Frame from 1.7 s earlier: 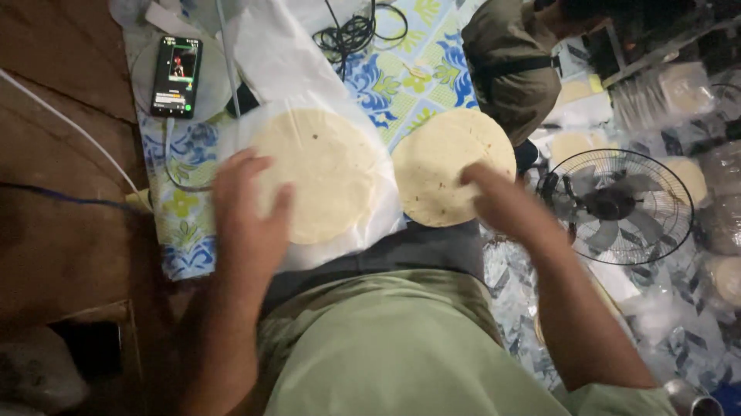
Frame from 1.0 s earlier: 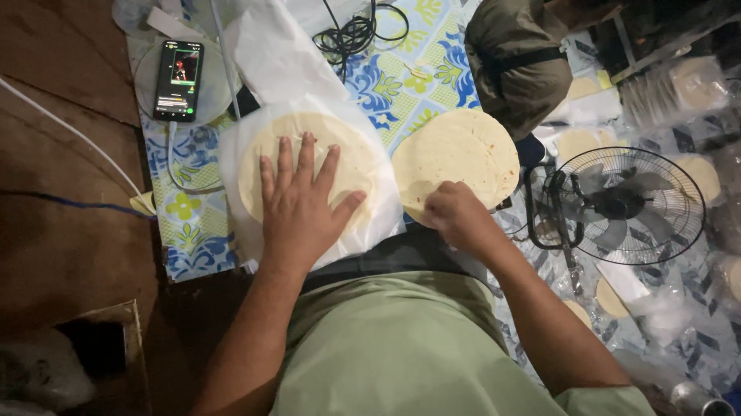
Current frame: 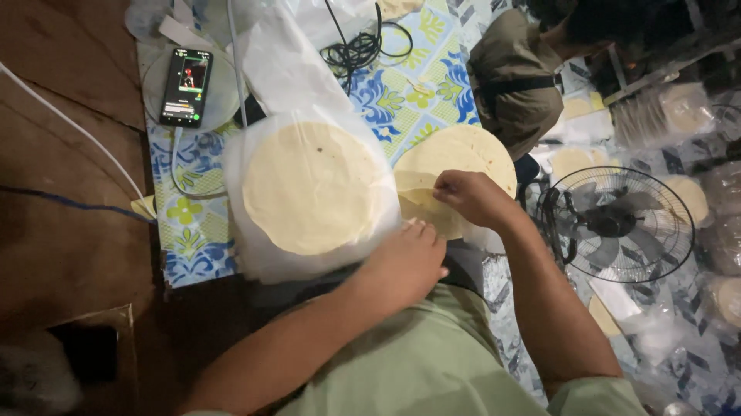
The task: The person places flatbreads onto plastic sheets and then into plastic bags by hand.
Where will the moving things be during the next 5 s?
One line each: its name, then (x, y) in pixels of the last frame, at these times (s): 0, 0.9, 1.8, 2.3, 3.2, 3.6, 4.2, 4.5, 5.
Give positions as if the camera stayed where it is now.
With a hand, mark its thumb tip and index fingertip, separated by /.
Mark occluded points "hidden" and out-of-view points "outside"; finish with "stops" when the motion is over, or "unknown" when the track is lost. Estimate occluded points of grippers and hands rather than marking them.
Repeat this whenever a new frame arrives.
round flatbread: (449, 179) (457, 125) (313, 183) stops
clear plastic sheet: (486, 237) hidden (408, 172) (328, 188) (309, 194) (307, 190) (316, 192) stops
left hand: (449, 273)/(438, 257) (376, 216)/(392, 205) (235, 192)/(215, 175) (293, 196)/(295, 185) (261, 232)/(227, 209) (256, 245)/(241, 211) (322, 183)/(292, 138) (311, 190)/(295, 159) (424, 274)/(431, 255)
right hand: (436, 196)/(439, 192) (468, 76)/(472, 72) (417, 135)/(418, 99) (396, 140)/(381, 123) (363, 156)/(378, 132) (363, 177)/(346, 145) (404, 175)/(406, 172) (419, 237)/(424, 220) (433, 212)/(432, 209)

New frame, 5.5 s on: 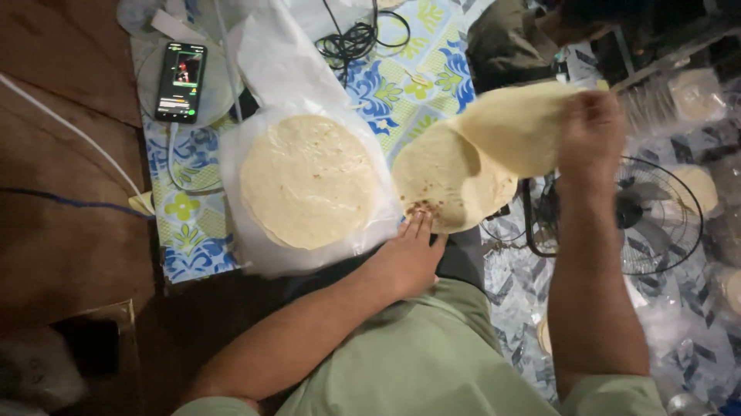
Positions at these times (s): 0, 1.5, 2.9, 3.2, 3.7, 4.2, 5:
round flatbread: (521, 127) (302, 176) stops
brown-spotted round flatbread: (446, 179) (446, 179) (446, 179) (446, 179) (446, 179) (446, 179) (456, 153)
clear plastic sheet: hidden (277, 63) (296, 157) (297, 176) (295, 179) (302, 181) (302, 181)
clear plastic sheet: hidden hidden hidden hidden hidden (464, 174) (465, 241)
left hand: (434, 282)/(441, 231) (343, 200)/(324, 153) (243, 205)/(220, 179) (248, 226)/(236, 207) (236, 233)/(221, 207) (223, 225)/(220, 206) (418, 198)/(423, 187)
right hand: (571, 99)/(572, 101) (310, 96)/(306, 83) (356, 159)/(378, 123) (359, 182)/(361, 168) (296, 236)/(278, 184) (485, 147)/(494, 162) (458, 190)/(457, 187)

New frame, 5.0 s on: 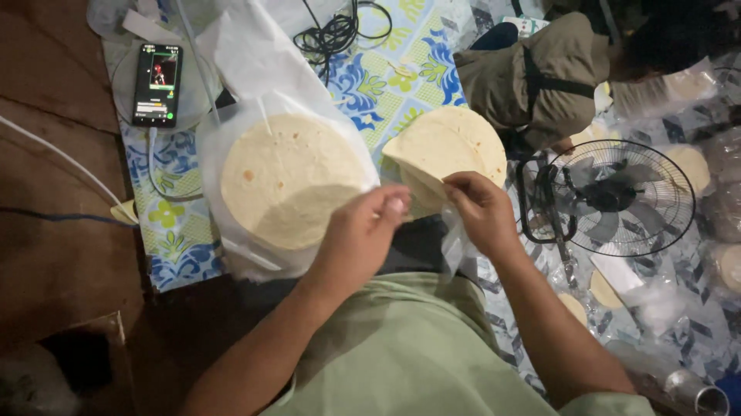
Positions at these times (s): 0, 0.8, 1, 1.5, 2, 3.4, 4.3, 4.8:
brown-spotted round flatbread: (438, 159) (439, 169) (439, 158) (535, 45) (268, 186) (286, 184) stops
clear plastic sheet: (456, 243) (485, 256) (486, 222) (527, 149) (390, 239) (269, 178) (282, 201) (284, 190)
left hand: (402, 207)/(408, 194) (432, 211)/(421, 198) (416, 230)/(418, 201) (424, 241)/(431, 225) (163, 215)/(224, 195) (219, 205)/(217, 201) (217, 234)/(212, 203) (188, 248)/(177, 216)
right hand: (447, 192)/(445, 188) (441, 206)/(439, 207) (466, 148)/(467, 150) (593, 42)/(595, 30) (349, 142)/(347, 130) (331, 134)/(327, 137) (341, 151)/(328, 140) (399, 174)/(406, 166)

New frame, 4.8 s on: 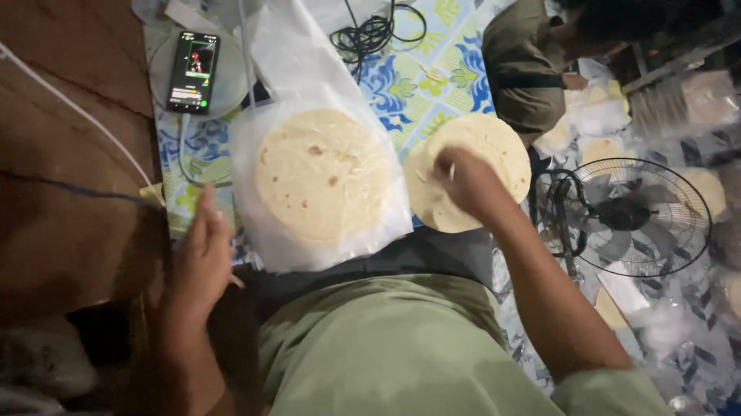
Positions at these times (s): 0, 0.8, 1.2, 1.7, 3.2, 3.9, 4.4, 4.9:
round flatbread: (472, 171) (486, 159) (486, 163) (487, 165) (483, 192) (496, 195) (479, 219) (496, 187)
left hand: (223, 223)/(215, 191) (452, 183)/(462, 178) (446, 192)/(449, 184) (453, 194)/(455, 180) (461, 177)/(476, 154) (473, 187)/(488, 154) (454, 172)/(471, 163) (462, 170)/(497, 149)
right hand: (431, 174)/(438, 167) (473, 199)/(472, 198) (459, 199)/(456, 201) (464, 198)/(461, 202) (474, 213)/(472, 209) (476, 231)/(474, 217) (482, 246)/(485, 236) (472, 225)/(475, 216)

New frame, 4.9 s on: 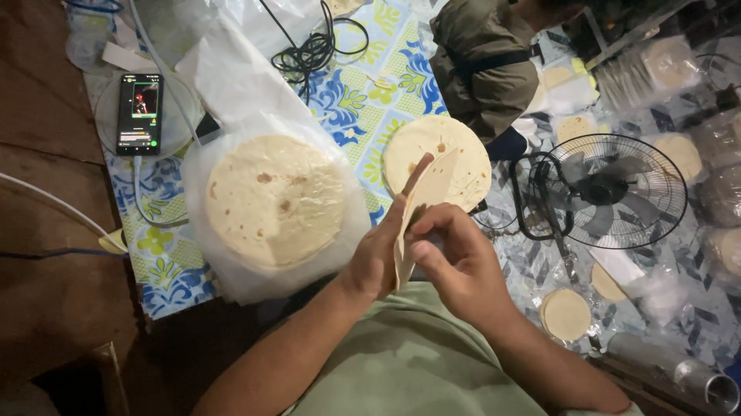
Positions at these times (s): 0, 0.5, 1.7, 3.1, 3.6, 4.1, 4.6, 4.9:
round flatbread: (421, 210) (428, 221) (442, 195) (217, 244) (221, 250) stops
round flatbread: hidden hidden (422, 188) (310, 213) stops
bunch of translucent plastic sheets: (237, 79) (237, 79) (237, 79) (237, 79) (237, 79) (237, 79) (223, 95) (237, 89)
left hand: (396, 191)/(432, 160) (416, 208)/(443, 171) (416, 180)/(416, 173) (202, 236)/(199, 220) (206, 243)/(178, 223) (302, 260)/(271, 216) (288, 226)/(267, 193) (301, 225)/(272, 187)
right hand: (419, 244)/(420, 234) (434, 223)/(433, 224) (443, 197)/(437, 187) (295, 200)/(299, 174) (296, 115)/(304, 114) (267, 120)/(272, 119) (259, 135)/(259, 107) (273, 59)/(274, 64)

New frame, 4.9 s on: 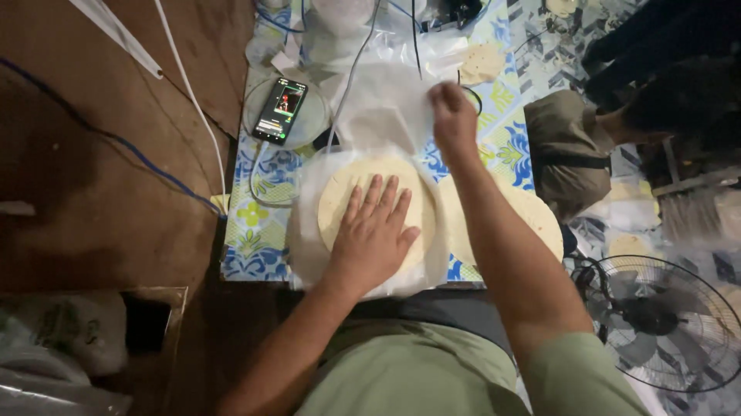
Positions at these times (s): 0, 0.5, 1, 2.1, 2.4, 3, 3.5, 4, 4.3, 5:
round flatbread: (480, 220) (480, 220) (480, 220) (480, 220) (480, 220) (480, 220) (480, 220) (480, 220) (480, 220) (503, 201)
clear plastic sheet: (382, 106) (409, 120) (409, 127) (531, 187) (622, 158) (413, 160) (379, 213) (382, 218) (381, 214) (387, 216)
bunch of translucent plastic sheets: (379, 102) (399, 109) (405, 114) (422, 117) (423, 121) (407, 114) stops
left hand: (415, 229)/(404, 188) (417, 160)/(416, 152) (384, 159)/(390, 156) (408, 105)/(399, 100) (391, 118)/(372, 58) (330, 159)/(345, 142) (329, 240)/(313, 199) (330, 243)/(324, 206) (325, 240)/(324, 209) (378, 218)/(380, 197)
right hand: (434, 90)/(431, 94) (422, 177)/(441, 156) (438, 184)/(434, 169) (608, 195)/(604, 198) (673, 177)/(662, 162) (509, 146)/(486, 143) (446, 203)/(462, 186) (452, 210)/(434, 184) (445, 219)/(435, 189) (516, 219)/(516, 213)

